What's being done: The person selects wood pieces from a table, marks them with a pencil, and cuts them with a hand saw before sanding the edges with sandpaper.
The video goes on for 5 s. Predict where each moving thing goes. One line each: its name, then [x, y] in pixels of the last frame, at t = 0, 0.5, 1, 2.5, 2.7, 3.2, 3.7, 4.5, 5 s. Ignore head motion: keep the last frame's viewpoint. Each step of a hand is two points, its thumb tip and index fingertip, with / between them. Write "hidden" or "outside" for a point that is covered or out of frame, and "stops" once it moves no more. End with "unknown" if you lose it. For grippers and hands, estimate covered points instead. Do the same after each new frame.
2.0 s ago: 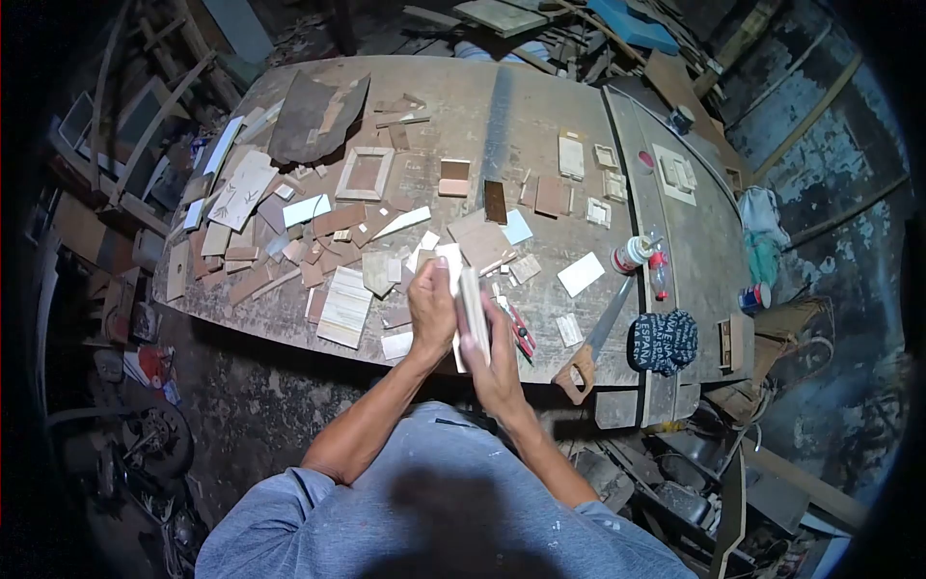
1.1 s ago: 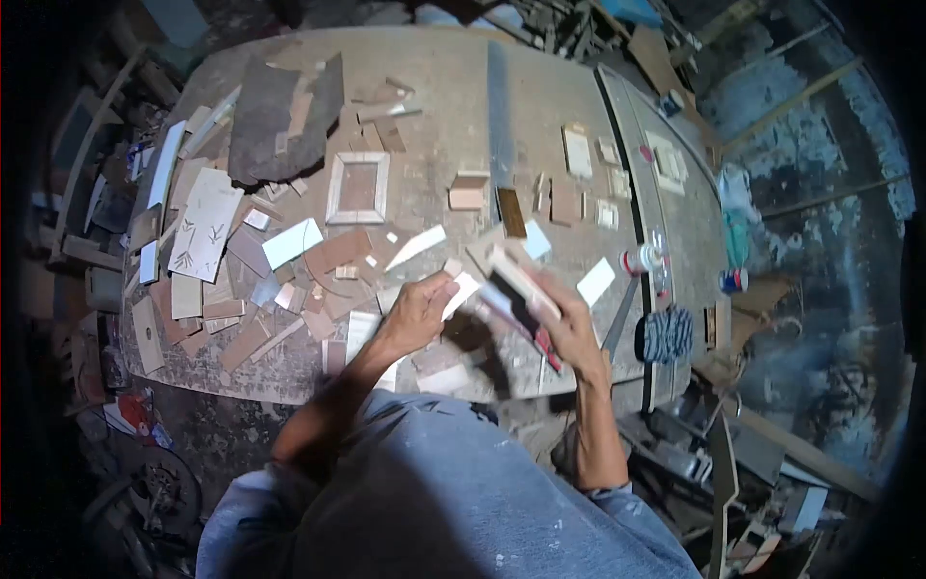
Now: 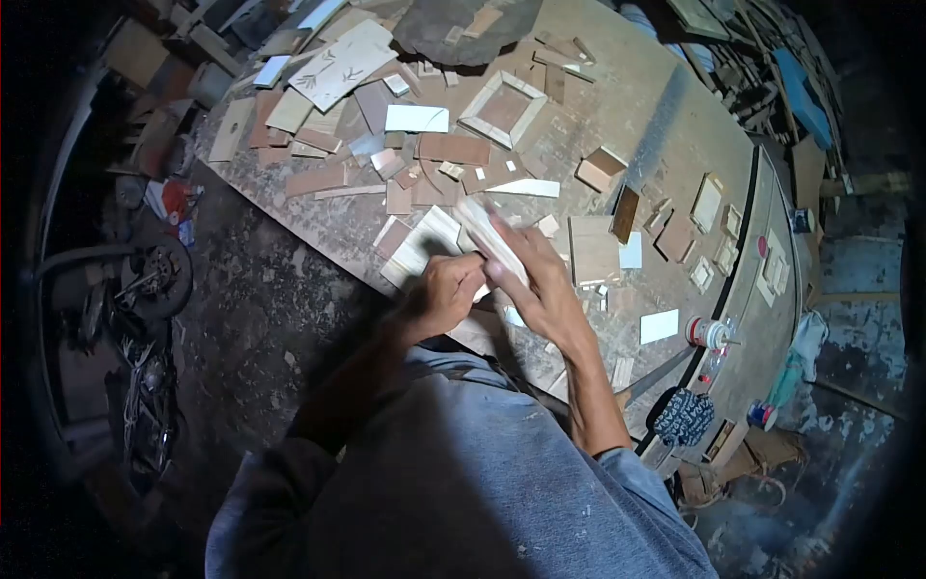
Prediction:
thin white wood strip: [480, 292] [447, 360] [330, 352] [157, 197] [149, 169] [169, 145] [198, 177] [199, 165] [199, 160]
wooden sanding block with sandpaper: [492, 243] [448, 317] [314, 373] [156, 184] [150, 178] [168, 166] [204, 225] [388, 322] [473, 397]
left hand: [484, 261]/[486, 269] [433, 289]/[448, 278] [288, 320]/[310, 318] [143, 185]/[151, 178] [140, 160]/[144, 158] [163, 124]/[172, 119] [189, 155]/[192, 146] [374, 332]/[391, 314] [205, 154]/[211, 153]
right hand: [500, 271]/[502, 224] [465, 357]/[461, 310] [357, 398]/[314, 365] [157, 189]/[158, 175] [154, 189]/[152, 172] [169, 200]/[161, 168] [192, 235]/[219, 218] [358, 344]/[405, 332] [449, 410]/[484, 398]

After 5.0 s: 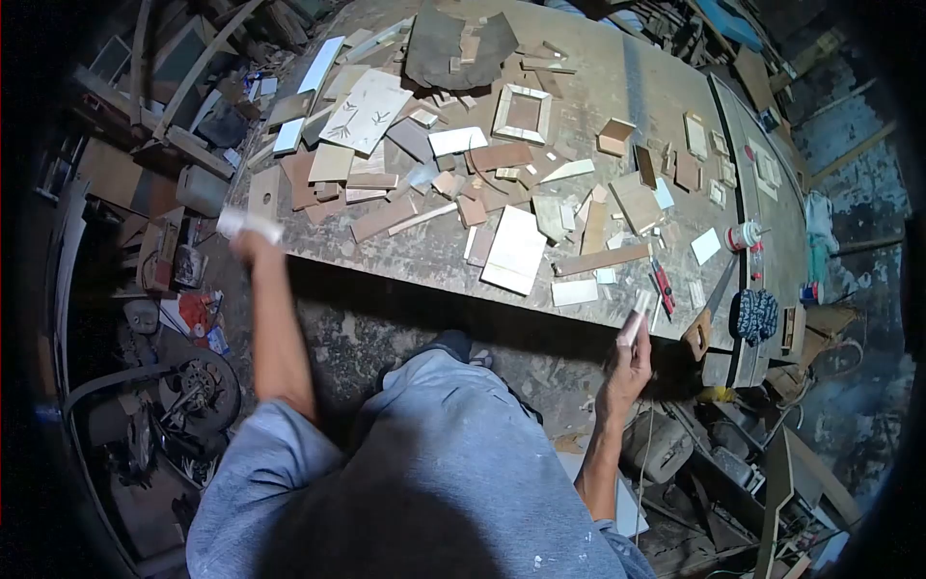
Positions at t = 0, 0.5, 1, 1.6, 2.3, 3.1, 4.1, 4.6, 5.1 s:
thin white wood strip: [250, 226] [457, 271] [253, 352] [278, 409] [437, 413] [567, 354] [549, 394] [633, 321] [728, 249]
wooden sanding block with sandpaper: [634, 320] [606, 129] [454, 242] [682, 209] [738, 215] [569, 306] [607, 303] [670, 266] [775, 337]
left hand: [256, 217]/[261, 217] [434, 281]/[446, 270] [245, 353]/[242, 349] [271, 399]/[260, 411] [450, 410]/[433, 399] [562, 340]/[564, 327] [555, 394]/[562, 373] [645, 316]/[643, 299] [733, 240]/[730, 233]
right hand: [621, 339]/[641, 318] [598, 146]/[622, 119] [472, 253]/[461, 241] [689, 199]/[679, 195] [748, 210]/[740, 203] [573, 332]/[573, 288] [619, 329]/[615, 303] [680, 295]/[673, 265] [768, 355]/[779, 333]

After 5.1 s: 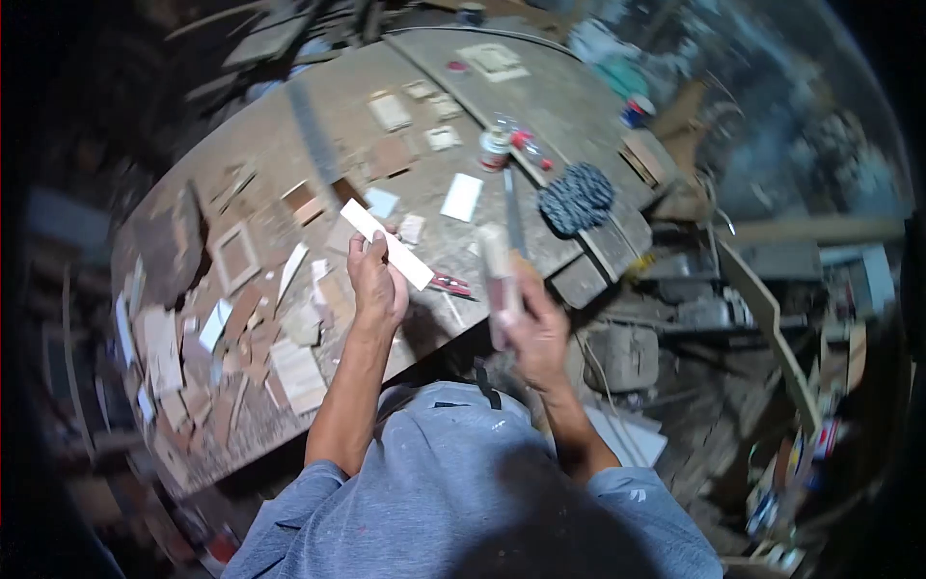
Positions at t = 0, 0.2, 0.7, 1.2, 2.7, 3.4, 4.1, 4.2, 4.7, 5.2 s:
thin white wood strip: [386, 243] [480, 270] [495, 452] [505, 509] [398, 372] [423, 348] [472, 437] [462, 468] [493, 446] [477, 425]
wooden sanding block with sandpaper: [501, 285] [657, 543] outside [509, 494] [420, 381] [437, 375] [485, 432] [534, 420] [472, 455] [510, 481]
left hand: [380, 232]/[377, 226] [486, 255]/[484, 247] [506, 456]/[514, 439] [519, 508]/[531, 496] [273, 325]/[280, 324] [418, 350]/[424, 354] [466, 446]/[466, 449] [463, 463]/[463, 464] [492, 454]/[494, 458] [479, 431]/[486, 419]
right hand: [503, 320]/[509, 271] [670, 479]/[720, 405] outside [505, 541]/[525, 514] [399, 409]/[414, 383] [418, 409]/[449, 390] [471, 463]/[513, 457] [494, 465]/[535, 457] [447, 496]/[487, 491] [472, 512]/[518, 500]

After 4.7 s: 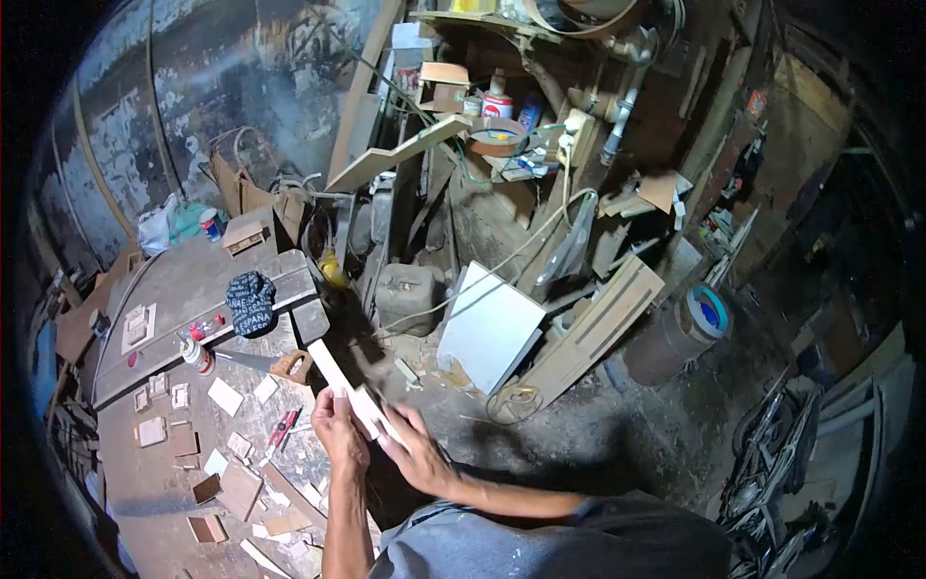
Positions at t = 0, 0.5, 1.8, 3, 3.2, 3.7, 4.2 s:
thin white wood strip: [342, 388] [313, 392] [343, 558] [296, 529] [266, 526] [184, 492] [181, 514]
wooden sanding block with sandpaper: [378, 415] [402, 387] [318, 456] [284, 434] stops
left hand: [347, 389]/[355, 390] [315, 391]/[312, 386] [316, 552]/[324, 545] [299, 550]/[300, 557] [278, 546]/[278, 550] [237, 534]/[237, 535] [267, 560]/[267, 561]
right hand: [383, 431]/[382, 399] [394, 411]/[393, 375] [321, 459]/[301, 450] [296, 510]/[293, 511] [259, 512]/[257, 507] [177, 485]/[186, 486] [176, 509]/[182, 503]

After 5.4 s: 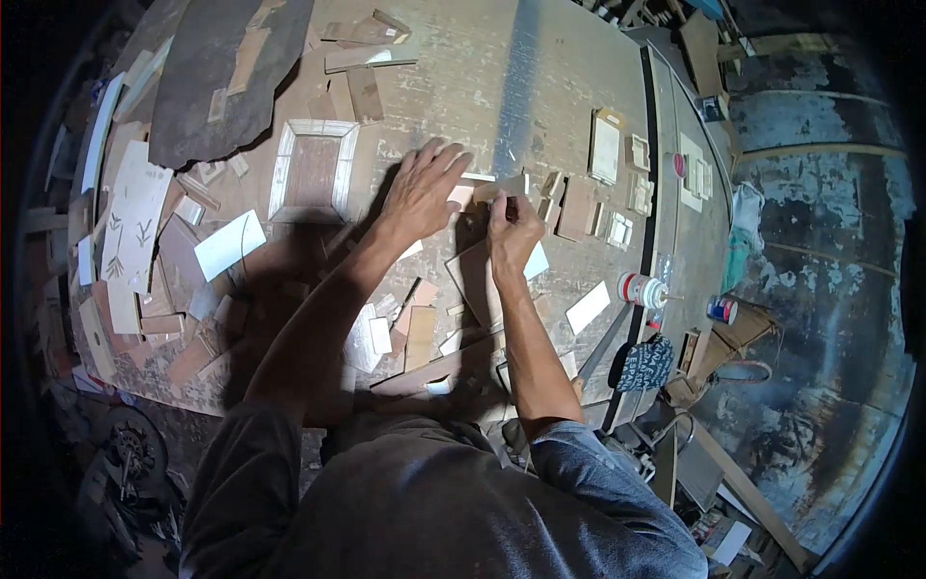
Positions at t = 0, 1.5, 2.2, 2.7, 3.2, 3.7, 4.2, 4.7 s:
left hand: [453, 202]/[465, 156] [479, 192]/[486, 172] [477, 192]/[484, 171] [477, 179]/[483, 169] [487, 173]/[487, 171] [449, 160]/[458, 151] [437, 184]/[461, 169] [446, 189]/[458, 173]

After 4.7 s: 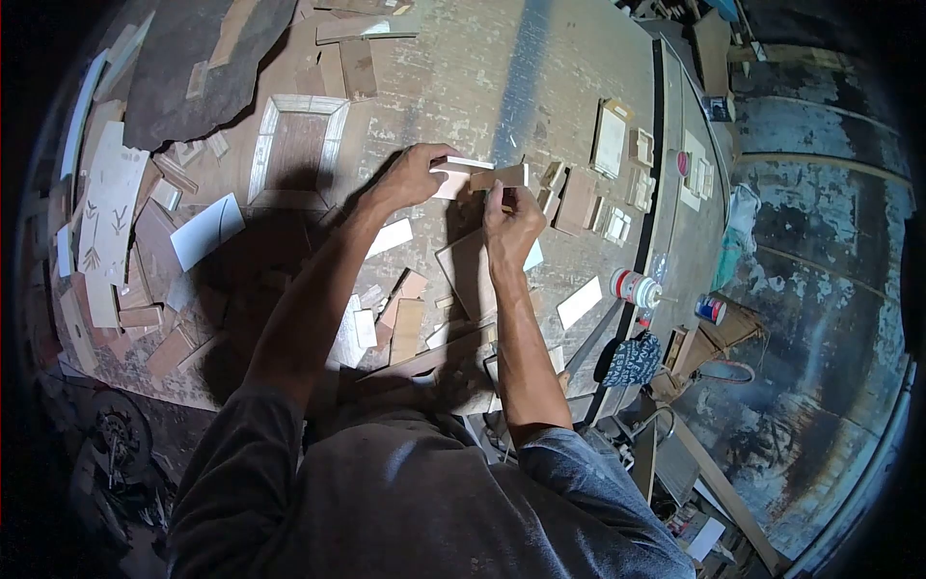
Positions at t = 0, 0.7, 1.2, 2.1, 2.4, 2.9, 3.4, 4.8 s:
thin white wood strip: [499, 178] [499, 178] [499, 179] [500, 178] [501, 180] [506, 234] [545, 244] [562, 214]
left hand: [442, 176]/[455, 159] [434, 172]/[444, 158] [432, 173]/[443, 157] [480, 149]/[487, 141] [469, 176]/[467, 171] [486, 233]/[496, 235] [438, 202]/[438, 140] [456, 189]/[396, 139]
right hand: [499, 184]/[503, 197] [499, 184]/[502, 195] [497, 185]/[501, 194] [497, 184]/[499, 193] [499, 187]/[502, 194] [511, 243]/[508, 242] [551, 248]/[545, 250] [567, 217]/[562, 216]

